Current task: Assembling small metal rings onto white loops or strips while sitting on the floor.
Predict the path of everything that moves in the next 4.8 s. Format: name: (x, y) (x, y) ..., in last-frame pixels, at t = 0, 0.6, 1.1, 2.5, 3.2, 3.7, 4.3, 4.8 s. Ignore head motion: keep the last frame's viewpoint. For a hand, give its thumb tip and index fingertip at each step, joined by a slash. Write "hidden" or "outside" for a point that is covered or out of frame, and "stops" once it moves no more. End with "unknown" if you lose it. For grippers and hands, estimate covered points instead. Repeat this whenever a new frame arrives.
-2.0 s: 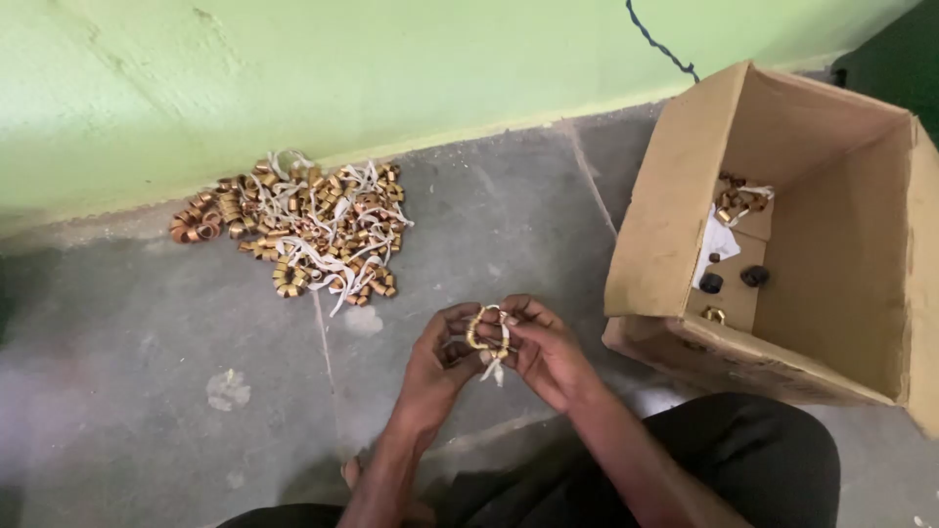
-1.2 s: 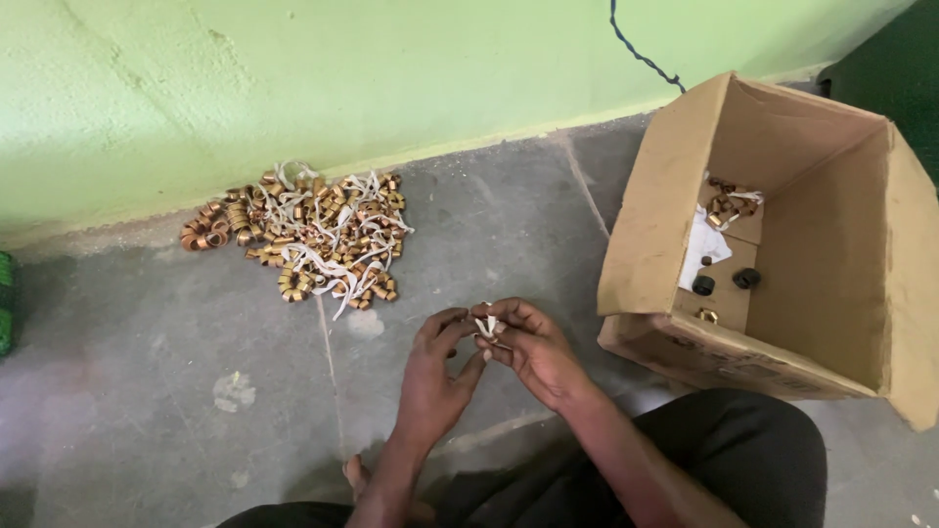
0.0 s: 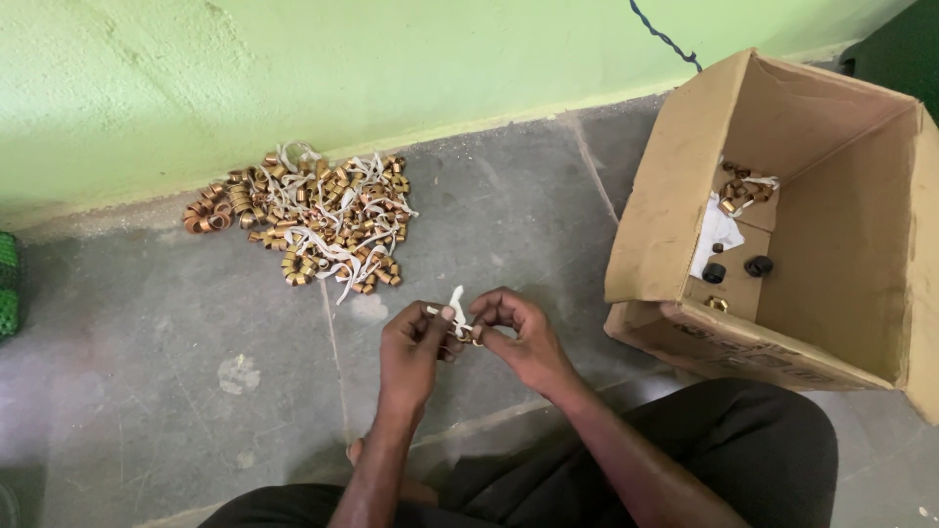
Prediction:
left hand: (451, 312)/(456, 324) (450, 313)/(448, 321) (460, 328)/(457, 318) (454, 317)/(445, 291) (459, 318)/(451, 301) (468, 325)/(468, 309) (462, 322)/(462, 308) (449, 317)/(455, 298)
right hand: (480, 332)/(472, 313) (487, 322)/(486, 329) (489, 320)/(486, 324) (472, 326)/(473, 316) (474, 326)/(480, 319) (483, 320)/(482, 314) (487, 311)/(480, 310) (482, 312)/(473, 311)

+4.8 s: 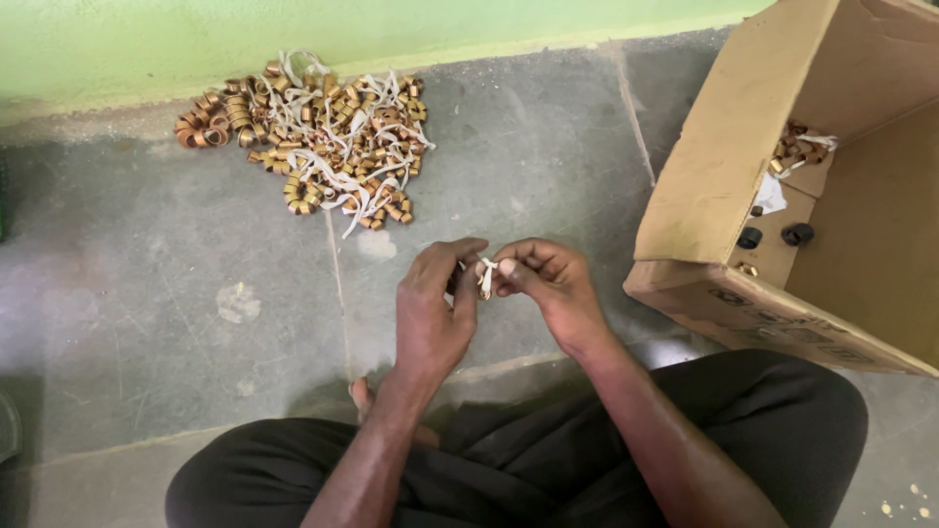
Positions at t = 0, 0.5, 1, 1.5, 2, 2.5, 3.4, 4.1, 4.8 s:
left hand: (473, 268)/(481, 247) (474, 268)/(476, 239) (477, 271)/(479, 243) (480, 271)/(479, 248) (493, 280)/(489, 269) (491, 285)/(490, 273) (489, 289)/(489, 276) (478, 279)/(473, 267) (487, 289)/(482, 277)
right hand: (507, 263)/(496, 262) (511, 260)/(501, 253) (497, 279)/(493, 269) (495, 281)/(498, 267) (502, 274)/(511, 266) (504, 283)/(508, 278) (499, 285)/(505, 285) (518, 259)/(541, 246) (502, 285)/(511, 273)

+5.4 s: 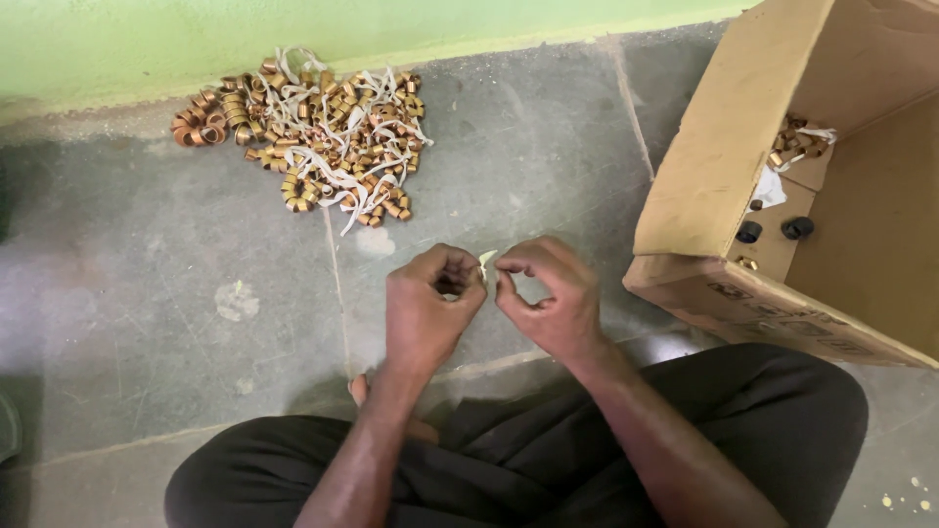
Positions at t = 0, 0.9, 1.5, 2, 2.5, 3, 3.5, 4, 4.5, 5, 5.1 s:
white string threaded with brass rings: (481, 268) (484, 275) (478, 270) (481, 269) (486, 277) (469, 277) (474, 290) (471, 287) (467, 282) (470, 281) (468, 288)
left hand: (481, 278)/(472, 268) (481, 276)/(478, 273) (480, 280)/(473, 275) (469, 267)/(468, 266) (473, 270)/(464, 271) (458, 266)/(455, 270) (465, 273)/(464, 271) (459, 267)/(464, 270) (457, 271)/(455, 272) (456, 283)/(462, 276) (452, 291)/(455, 282)
right hand: (501, 272)/(504, 260) (498, 273)/(505, 270) (490, 277)/(497, 269) (499, 264)/(495, 260) (505, 270)/(502, 273) (477, 287)/(471, 267) (496, 279)/(480, 273) (483, 279)/(481, 279) (481, 277)/(475, 281) (489, 269)/(477, 270) (490, 271)/(477, 275)

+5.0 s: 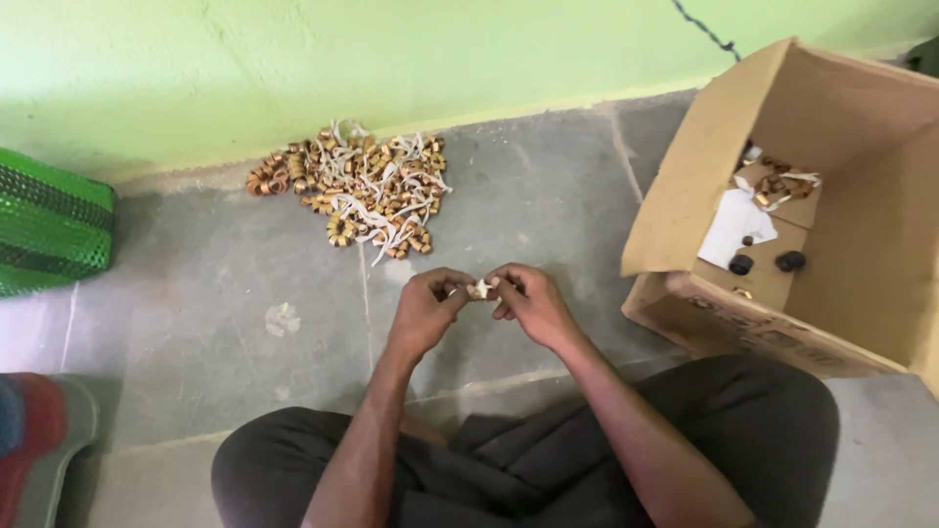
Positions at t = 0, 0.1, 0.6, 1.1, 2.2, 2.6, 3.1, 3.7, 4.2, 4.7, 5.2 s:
white string threaded with brass rings: (480, 290) (479, 299) (478, 330) (485, 324) (485, 316) (482, 311) (482, 309) (482, 307) (486, 298) stops
left hand: (467, 290)/(473, 286) (465, 298)/(468, 293) (464, 320)/(466, 320) (471, 326)/(481, 321) (480, 310)/(485, 308) (477, 304)/(472, 289) (475, 306)/(477, 277) (475, 304)/(474, 278) (475, 293)/(482, 288) (475, 298)/(480, 290) (455, 289)/(453, 286)
right hand: (496, 282)/(487, 284) (497, 285)/(487, 290) (493, 324)/(487, 326) (490, 312)/(491, 313) (502, 286)/(495, 274) (496, 312)/(494, 303) (490, 311)/(489, 301) (489, 305)/(492, 299) (495, 291)/(501, 286) (500, 291)/(493, 297) (518, 295)/(511, 290)

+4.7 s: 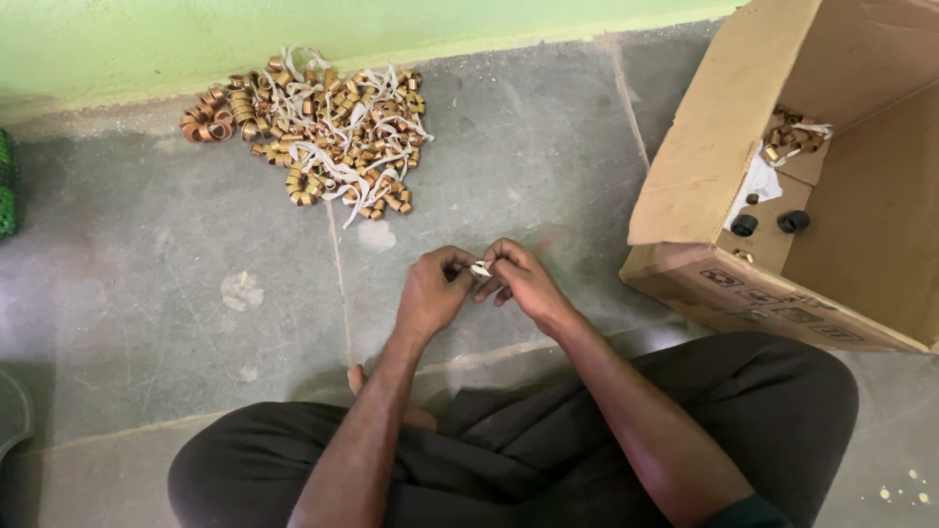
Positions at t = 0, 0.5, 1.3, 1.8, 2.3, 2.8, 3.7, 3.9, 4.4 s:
white string threaded with brass rings: (480, 270) (474, 269) (479, 291) (472, 286) (471, 281) stops
small brass ring: hidden hidden hidden hidden hidden hidden (510, 261) (511, 264) (533, 248)
left hand: (467, 272)/(471, 261) (442, 260)/(440, 256) (422, 290)/(433, 275) (412, 287)/(415, 281) (412, 289)/(410, 275) (415, 289)/(415, 275) stops
right hand: (495, 261)/(487, 268) (512, 262)/(503, 255) (522, 271)/(511, 263) (542, 256)/(537, 251) (533, 249)/(538, 239) (521, 279)/(518, 263) (529, 257)/(524, 247) (518, 267)/(510, 245) (526, 252)/(529, 243)

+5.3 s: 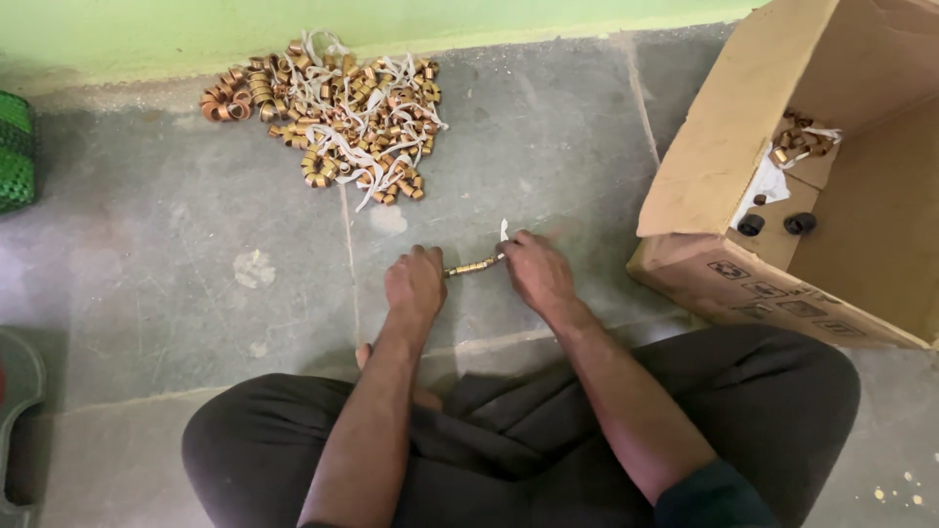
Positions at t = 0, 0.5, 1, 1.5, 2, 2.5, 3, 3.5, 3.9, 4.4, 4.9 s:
small brass ring: (500, 257) (557, 231) (555, 239) (552, 247) (550, 255) stops
small brass ring: hidden hidden hidden (542, 230) (563, 243) (561, 253) (561, 253) (561, 253) (561, 253) hidden hidden
small brass ring: hidden hidden hidden hidden hidden hidden (556, 217) (543, 242) stops
right hand: (510, 258)/(501, 251) (554, 236)/(557, 225) (528, 248)/(524, 234) (538, 228)/(544, 224) (562, 239)/(556, 238) (501, 256)/(496, 239) (552, 219)/(556, 210) (535, 242)/(542, 235) (482, 267)/(480, 249) (520, 241)/(514, 224) (559, 222)/(559, 211)

